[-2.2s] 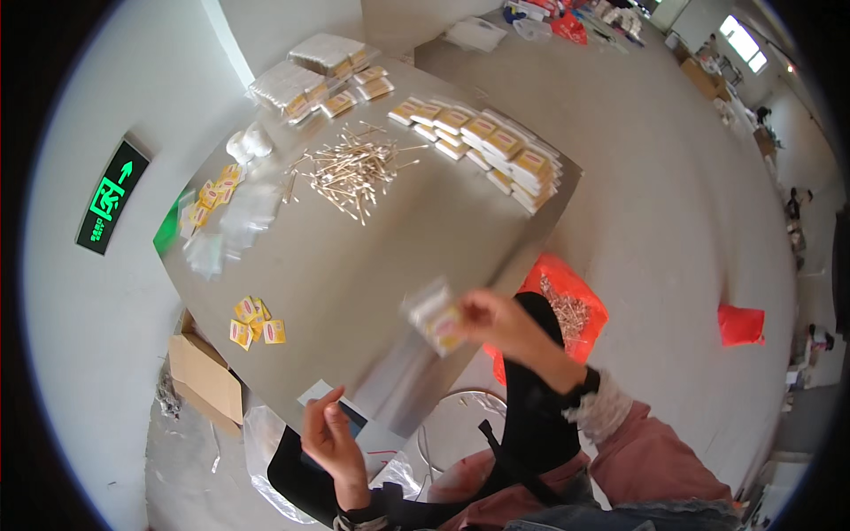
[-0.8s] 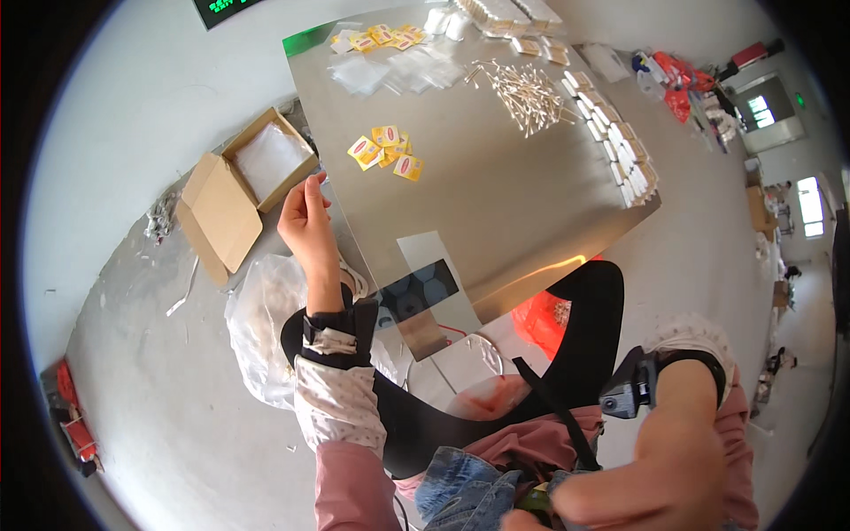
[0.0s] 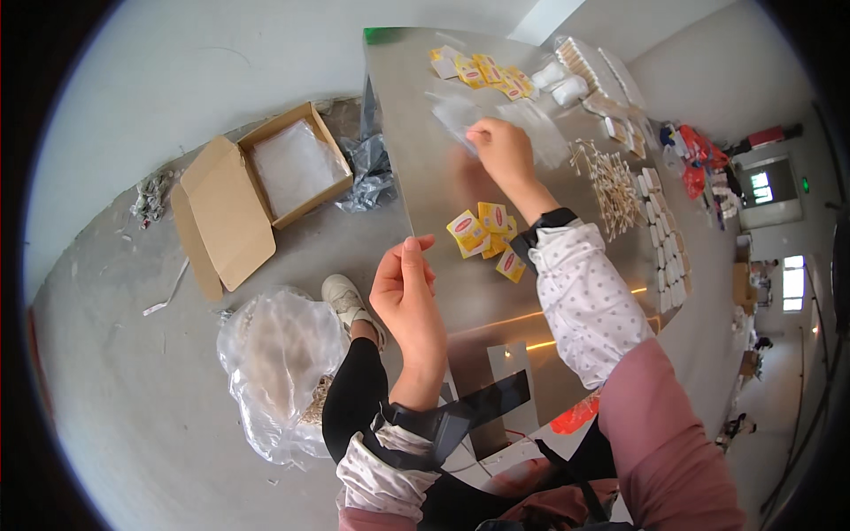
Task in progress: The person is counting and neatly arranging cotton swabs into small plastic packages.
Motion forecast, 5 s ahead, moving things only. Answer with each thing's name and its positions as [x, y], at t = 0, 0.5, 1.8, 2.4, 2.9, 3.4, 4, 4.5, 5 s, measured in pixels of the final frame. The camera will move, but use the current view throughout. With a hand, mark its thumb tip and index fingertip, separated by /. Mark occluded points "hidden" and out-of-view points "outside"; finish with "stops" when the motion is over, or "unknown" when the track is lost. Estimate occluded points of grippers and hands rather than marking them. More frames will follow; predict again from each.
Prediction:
small empty clear plastic bag: [456, 121] [569, 378] outside [423, 436] [446, 405] [477, 408] hidden hidden [499, 414]
large pile of cotton swabs: [610, 187] [610, 187] [610, 187] [610, 187] [610, 187] [610, 187] [609, 190] [586, 202] [548, 249]
left hand: [407, 236]/[432, 243] [516, 356]/[518, 358] outside [407, 432]/[391, 431] [426, 392]/[425, 376] [440, 408]/[456, 365] [572, 261]/[578, 222] [586, 197]/[578, 170] [539, 260]/[534, 228]
right hand: [466, 136]/[475, 132] [585, 357]/[564, 366] [557, 517]/[567, 510] [534, 510]/[535, 493] [549, 496]/[554, 476] [568, 464]/[575, 443] [625, 192]/[635, 176] [602, 200]/[606, 186] [573, 241]/[582, 221]

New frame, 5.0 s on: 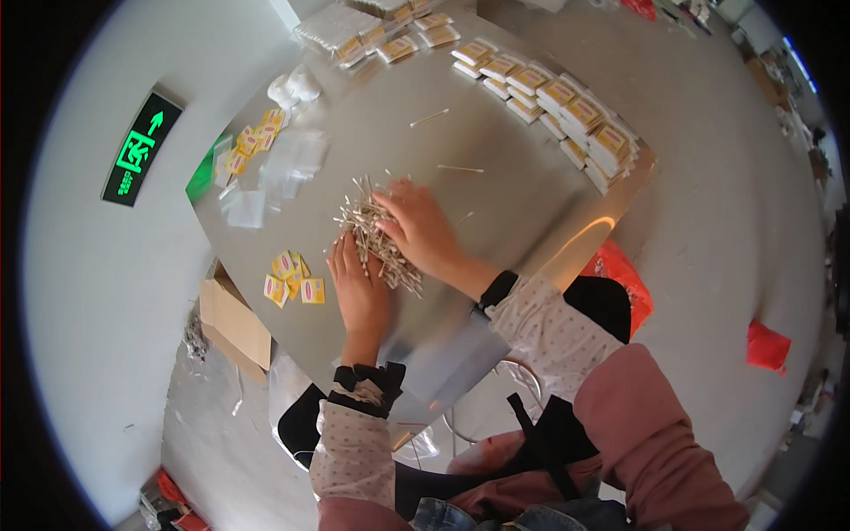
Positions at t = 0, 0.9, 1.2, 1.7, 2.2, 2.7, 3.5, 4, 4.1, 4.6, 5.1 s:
large pile of cotton swabs: [379, 236] [382, 227] [389, 232] [407, 234] [408, 215] [417, 216] stops
small bunch of cotton swabs: hidden hidden [393, 286] [410, 294] [420, 321] [435, 324] [430, 309] [426, 309] [425, 309] [421, 308] [417, 314]
left hand: [366, 257]/[345, 233] [415, 258]/[381, 262] [403, 285]/[384, 280] [408, 313]/[405, 307] [404, 356]/[404, 348] [433, 350]/[425, 333] [442, 334]/[406, 308] unknown
right hand: [378, 220]/[376, 193] [449, 272]/[438, 253] [454, 263]/[437, 250] [431, 280]/[403, 276] [443, 241]/[413, 234] [456, 313]/[430, 304] [450, 276]/[445, 272] [460, 294]/[457, 290] [456, 294]/[454, 289] [460, 268]/[466, 267] [480, 244]/[476, 249]

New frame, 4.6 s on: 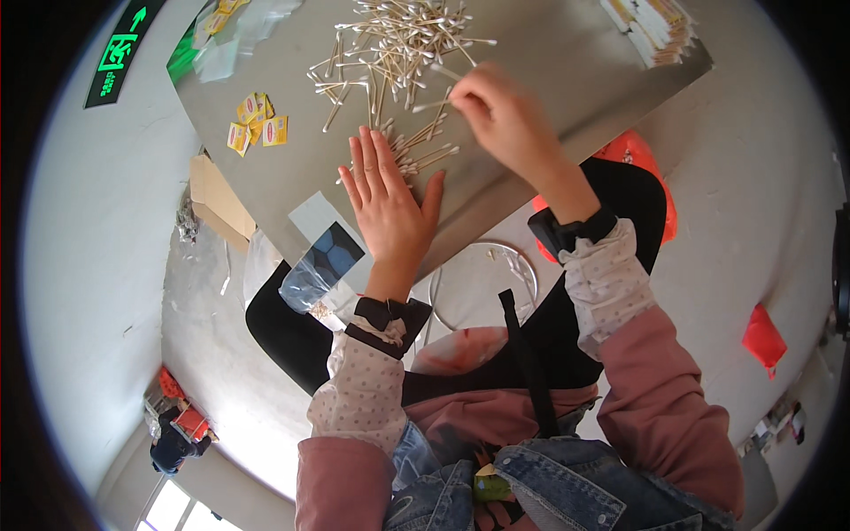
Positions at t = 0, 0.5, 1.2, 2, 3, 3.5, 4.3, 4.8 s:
small bunch of cotton swabs: [405, 155] [399, 162] [372, 135] [372, 135] [375, 130] [377, 129] [375, 146] [382, 139]
left hand: [440, 172]/[375, 130] [454, 206]/[388, 165] [406, 189]/[385, 141] [372, 175]/[383, 184] [375, 157]/[355, 135] [365, 131]/[342, 125] [368, 186]/[349, 155] [382, 156]/[369, 142]
right hand: [454, 103]/[463, 103] [483, 74]/[479, 82] [452, 165]/[455, 166] [435, 118]/[420, 136] [436, 102]/[460, 143] [416, 151]/[411, 143] [402, 164]/[397, 154] [417, 131]/[385, 106]

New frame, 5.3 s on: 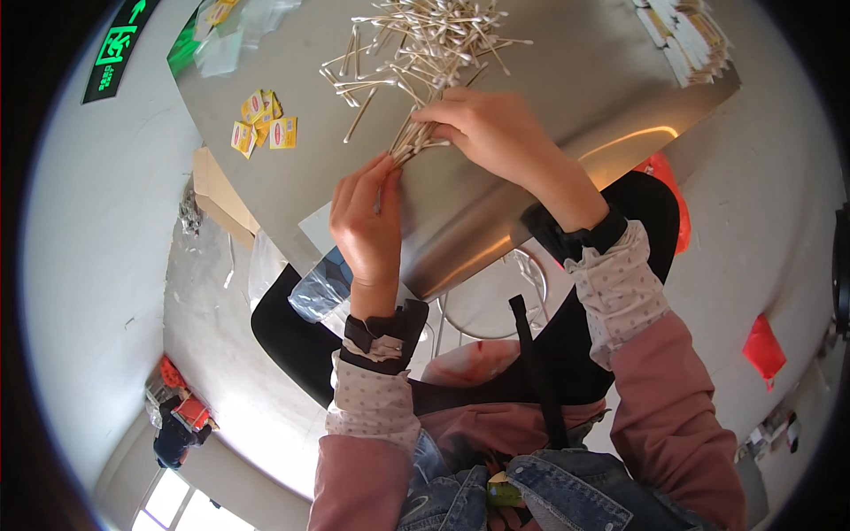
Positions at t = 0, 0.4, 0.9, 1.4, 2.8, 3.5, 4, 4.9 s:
small bunch of cotton swabs: [402, 150] [367, 172] [425, 168] [415, 160] [428, 174] [422, 183] [428, 184] [435, 173]
left hand: [392, 172]/[388, 159] [351, 195]/[349, 183] [412, 184]/[410, 170] [402, 179]/[398, 165] [495, 199]/[410, 159] [474, 198]/[386, 163] [475, 199]/[394, 159] [481, 192]/[402, 151]
right hand: [441, 126]/[423, 118] [437, 113]/[430, 109] [451, 125]/[443, 116] [514, 113]/[514, 107] [461, 134]/[456, 114] [463, 155]/[455, 144] [459, 155]/[464, 154] [464, 145]/[466, 139]

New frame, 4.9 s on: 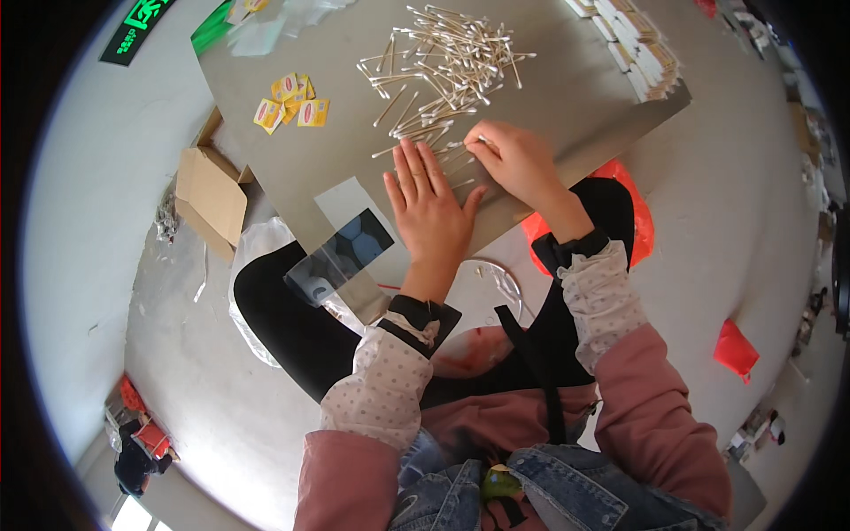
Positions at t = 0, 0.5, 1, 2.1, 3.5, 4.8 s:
small bunch of cotton swabs: [445, 165] [448, 169] [431, 166] [424, 177] [434, 160] [420, 195]
left hand: [482, 185]/[418, 143] [489, 191]/[425, 145] [423, 186]/[403, 139] [400, 192]/[391, 171] [463, 175]/[397, 133] [353, 203]/[339, 173]
right hand: [472, 141]/[473, 138] [469, 142]/[470, 140] [662, 176]/[655, 181] [445, 160]/[431, 152] [487, 168]/[487, 152] [431, 150]/[417, 129]

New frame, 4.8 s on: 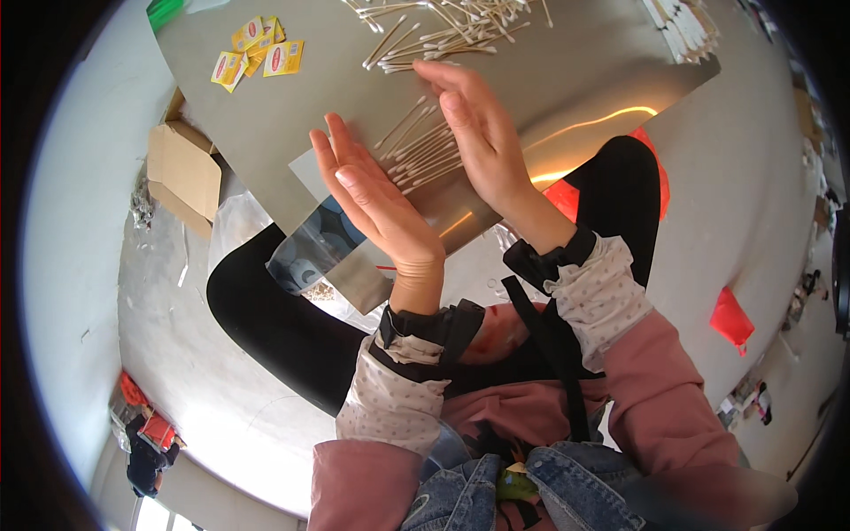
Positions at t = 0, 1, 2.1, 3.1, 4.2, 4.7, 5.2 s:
small bunch of cotton swabs: [424, 151] [424, 146] [420, 149] [420, 149] [420, 161] [410, 145] [405, 147]
left hand: [337, 167]/[317, 129] [337, 165]/[331, 122] [411, 224]/[362, 193] [521, 288]/[514, 267] [528, 262]/[483, 188] [518, 248]/[467, 172] [327, 169]/[310, 129]
right hand: [441, 94]/[419, 69] [483, 82]/[433, 67] [458, 168]/[457, 108] [475, 96]/[476, 67] [471, 124]/[463, 110] [473, 119]/[466, 103] [456, 86]/[408, 80]

